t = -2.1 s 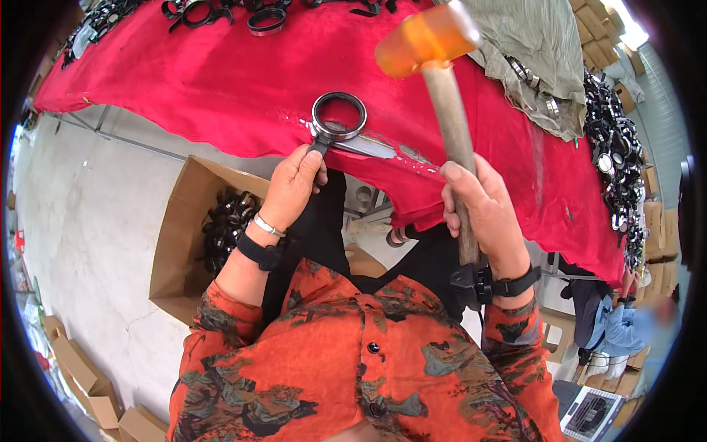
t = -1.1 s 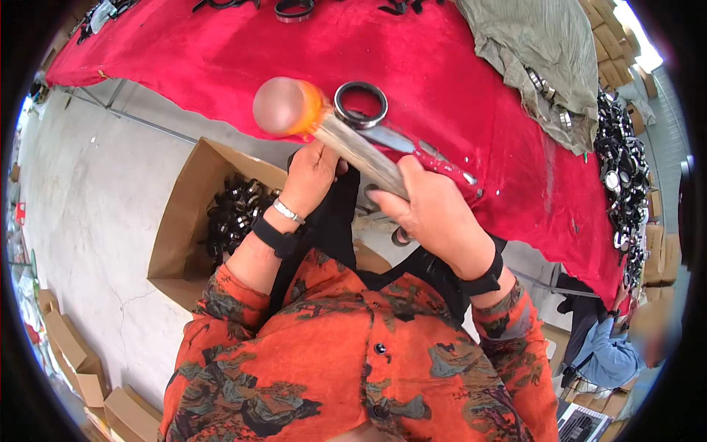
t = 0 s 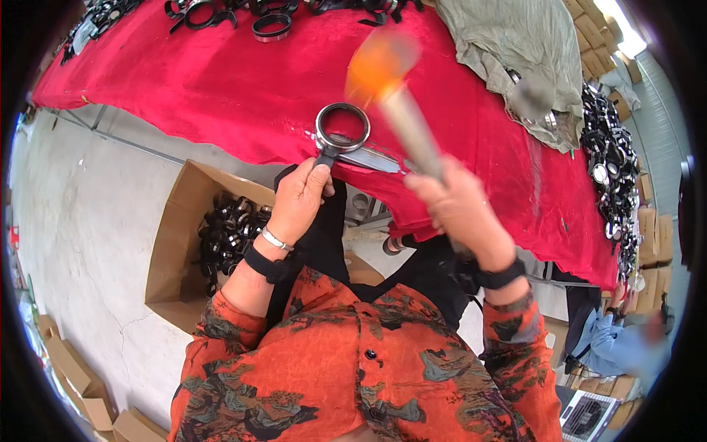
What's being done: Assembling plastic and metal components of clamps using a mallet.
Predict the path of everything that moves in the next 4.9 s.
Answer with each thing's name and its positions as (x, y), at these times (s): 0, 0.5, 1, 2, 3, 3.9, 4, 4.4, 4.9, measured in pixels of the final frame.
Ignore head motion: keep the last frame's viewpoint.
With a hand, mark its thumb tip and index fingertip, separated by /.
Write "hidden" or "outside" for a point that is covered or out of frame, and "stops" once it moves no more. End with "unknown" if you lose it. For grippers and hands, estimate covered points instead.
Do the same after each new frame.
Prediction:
orange-headed mallet with wooden handle: (402, 110) (397, 137) (395, 155) (428, 178) (429, 181) (428, 175) (419, 175) (460, 187) (452, 138)
black ring clamp with metal band: (340, 131) (307, 128) (299, 121) (312, 128) (312, 128) (295, 120) (286, 128) (330, 130) (333, 134)
left hand: (323, 166)/(327, 183) (287, 159)/(293, 175) (281, 153)/(289, 165) (298, 155)/(307, 185) (303, 159)/(307, 184) (278, 153)/(288, 164) (276, 163)/(281, 169) (315, 163)/(324, 174) (317, 164)/(321, 177)
right hand: (412, 176)/(430, 183) (397, 202)/(406, 205) (396, 227)/(406, 224) (449, 239)/(424, 245) (447, 243)/(427, 240) (443, 241)/(426, 240) (440, 242)/(420, 241) (480, 231)/(443, 227) (444, 224)/(446, 202)

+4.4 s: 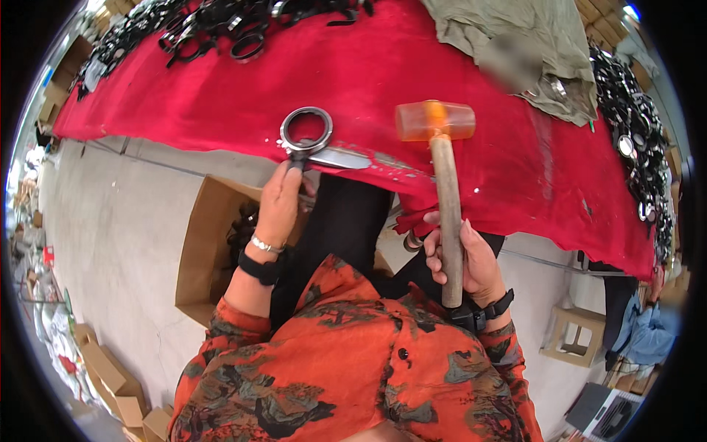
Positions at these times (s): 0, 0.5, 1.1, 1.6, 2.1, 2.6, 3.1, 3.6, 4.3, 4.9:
orange-headed mallet with wooden handle: (443, 171) (412, 121) (386, 135) (400, 93) (346, 103) (318, 89) (372, 186) (436, 147) (438, 160) (429, 168)
black ring clamp with metal band: (305, 134) (309, 137) (310, 135) (311, 135) (313, 135) (312, 137) (310, 130) (219, 217) hidden hidden
black ring clamp with metal band: (247, 45) (247, 45) (247, 45) (247, 45) (247, 45) (247, 45) (247, 45) (247, 45) (272, 72) (282, 94)
left hand: (294, 166)/(306, 176) (296, 168)/(307, 178) (298, 168)/(306, 181) (300, 170)/(310, 177) (306, 169)/(309, 183) (303, 170)/(311, 178) (302, 165)/(308, 177) (200, 229)/(203, 229) (256, 87)/(252, 84) (281, 136)/(276, 120)
right hand: (468, 218)/(431, 217) (412, 213)/(420, 190) (402, 214)/(420, 206) (403, 189)/(429, 185) (366, 176)/(396, 169) (357, 172)/(391, 156) (391, 252)/(414, 235) (436, 220)/(450, 225) (429, 223)/(440, 223) (422, 237)/(433, 237)

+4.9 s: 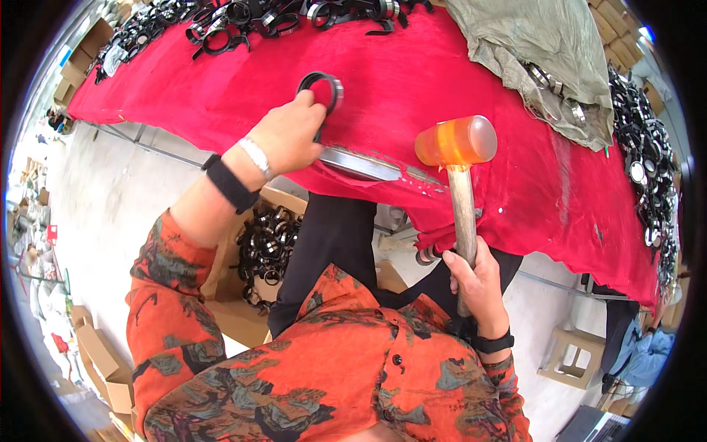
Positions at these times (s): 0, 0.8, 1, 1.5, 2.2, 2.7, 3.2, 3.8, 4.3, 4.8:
orange-headed mallet with wooden handle: (461, 186) (452, 181) (461, 167) (393, 162) (424, 87) (421, 143) (439, 163) (392, 160) (378, 117) (431, 106)
black ring clamp with metal band: (319, 95) (359, 151) (360, 147) (354, 156) (356, 147) (362, 147) (353, 146) (348, 158) (360, 148) (356, 147)
left hand: (314, 138)/(310, 120) (343, 181)/(349, 187) (344, 178)/(347, 189) (351, 173)/(352, 187) (344, 178)/(343, 194) (346, 178)/(346, 194) (340, 174)/(342, 191) (348, 174)/(348, 188) (354, 179)/(350, 195) (345, 177)/(346, 192)
right hand: (448, 253)/(458, 255) (450, 255)/(455, 248) (449, 263)/(458, 248) (415, 249)/(438, 234) (433, 165)/(452, 181) (423, 209)/(438, 217) (435, 232)/(441, 236) (404, 241)/(434, 227) (399, 176)/(428, 177) (439, 182)/(459, 188)

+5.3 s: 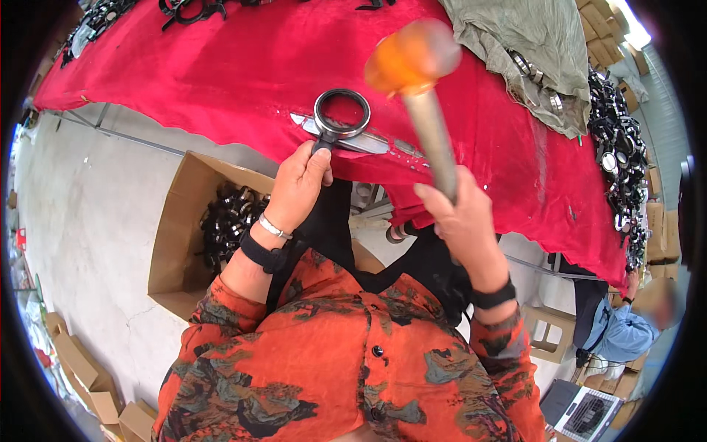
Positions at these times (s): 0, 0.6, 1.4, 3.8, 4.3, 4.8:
orange-headed mallet with wooden handle: (423, 108) (446, 129) (420, 101) (462, 146) (472, 154) (477, 139)
black ring clamp with metal band: (339, 117) (335, 119) (296, 130) hidden hidden hidden
left hand: (323, 151)/(325, 168) (322, 151)/(323, 168) (270, 168)/(278, 184) outside outside outside
right hand: (424, 185)/(442, 191) (427, 222)/(446, 218) (427, 168)/(437, 181) (463, 199)/(469, 199) (463, 191)/(479, 188) (469, 178)/(476, 184)

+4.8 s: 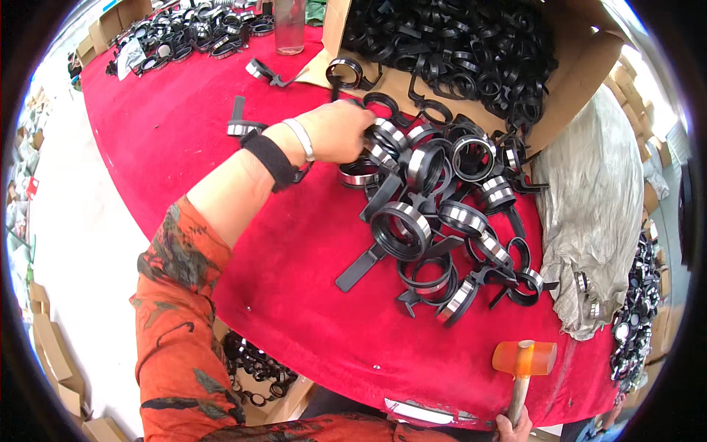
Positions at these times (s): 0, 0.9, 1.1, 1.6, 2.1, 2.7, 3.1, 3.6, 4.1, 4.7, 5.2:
orange-headed mallet with wooden handle: (521, 380) (521, 383) (517, 385) (523, 377) (523, 369) (508, 376) (496, 389) (512, 407) (509, 408) (507, 411) (494, 415)
black ring clamp with metal band: (263, 73) (263, 73) (263, 73) (263, 73) (214, 147) (324, 258) (365, 350) (463, 361) (484, 387) (484, 379) (438, 422)
left hand: (363, 145)/(365, 129) (362, 84)/(368, 90) (355, 67)/(360, 53) (398, 113)/(402, 110) (230, 166)/(226, 163) (383, 240)/(370, 224) (412, 320)/(400, 308) (479, 341)/(467, 333) (448, 352)/(474, 341) (435, 372)/(435, 355) (403, 417)/(410, 411)
right hand: (502, 416)/(505, 415) (501, 419)/(504, 416) (500, 418)/(503, 418) (502, 416)/(504, 415) (505, 411)/(505, 411) (494, 417)/(497, 413) (488, 424)/(503, 408) (493, 437)/(491, 426) (498, 437)/(490, 426) (501, 435)/(483, 427) outside/(474, 434)

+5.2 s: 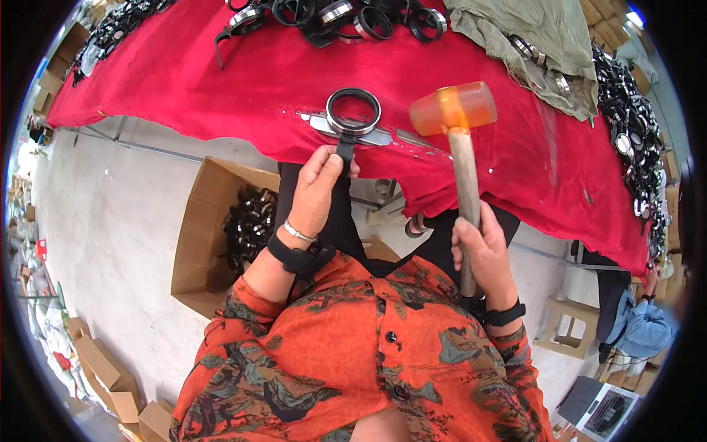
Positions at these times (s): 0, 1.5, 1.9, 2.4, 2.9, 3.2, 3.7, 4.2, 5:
orange-headed mallet with wooden handle: (462, 155) (402, 89) (384, 68) (379, 107) (431, 161) (433, 174) (468, 116) (424, 93) (368, 79)
left hand: (337, 156)/(350, 157) (340, 163)/(343, 178) (340, 159)/(344, 177) (342, 159)/(347, 175) (349, 149)/(352, 166) (349, 151)/(353, 169) (340, 151)/(347, 168) (348, 155)/(353, 170) (346, 155)/(352, 174)
right hand: (460, 219)/(458, 203) (423, 158)/(451, 157) (413, 137)/(444, 132) (405, 187)/(434, 168) (437, 224)/(458, 215) (437, 232)/(457, 223) (454, 199)/(478, 197) (429, 164)/(459, 161) (408, 159)/(444, 144)

